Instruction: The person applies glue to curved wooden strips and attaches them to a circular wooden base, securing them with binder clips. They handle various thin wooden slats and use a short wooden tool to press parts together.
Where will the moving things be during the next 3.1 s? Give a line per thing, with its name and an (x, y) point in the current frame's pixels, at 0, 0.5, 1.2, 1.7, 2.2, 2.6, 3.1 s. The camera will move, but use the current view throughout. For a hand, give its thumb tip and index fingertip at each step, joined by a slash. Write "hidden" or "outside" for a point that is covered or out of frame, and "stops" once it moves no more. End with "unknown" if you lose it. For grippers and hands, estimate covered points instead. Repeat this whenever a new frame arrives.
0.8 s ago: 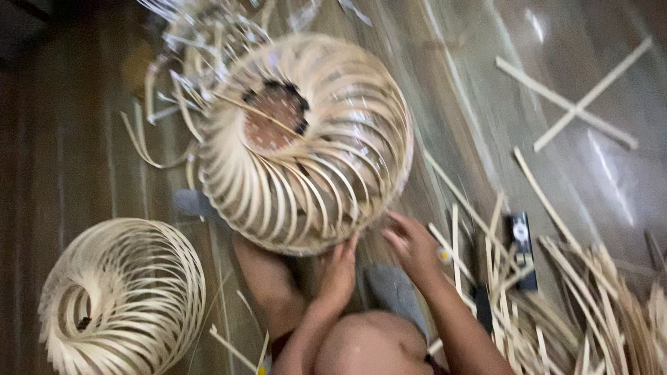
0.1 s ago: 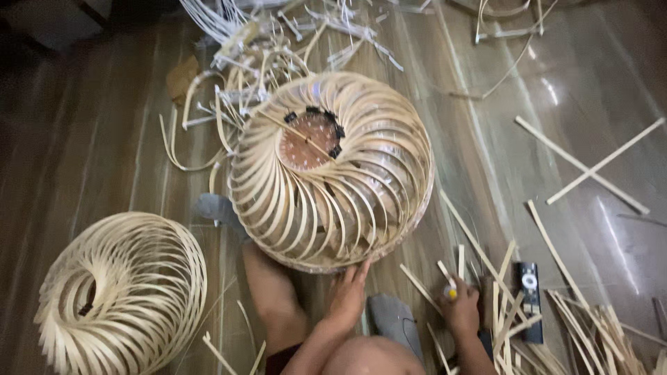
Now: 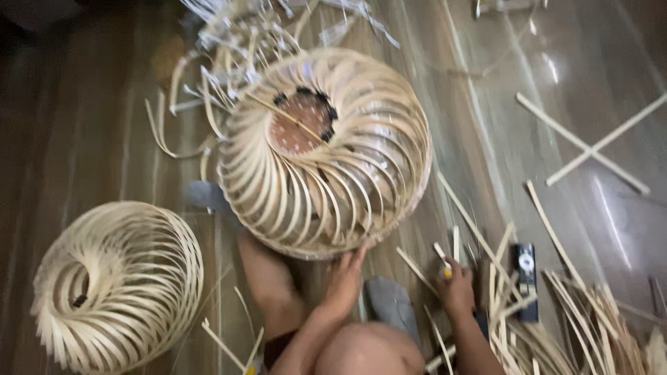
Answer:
small glue bottle with yellow nozzle: (446, 272) (430, 264) (423, 257) (425, 257) (426, 260) (425, 261) (416, 268)
left hand: (354, 272)/(364, 243) (359, 273)/(363, 244) (361, 268)/(365, 243) (375, 263)/(384, 239) (370, 255)/(378, 237) (370, 253)/(382, 239) (368, 245)/(383, 240)
right hand: (437, 278)/(447, 255) (415, 273)/(432, 254) (412, 263)/(425, 247) (413, 263)/(426, 248) (413, 264)/(425, 248) (413, 267)/(425, 251) (405, 275)/(415, 258)

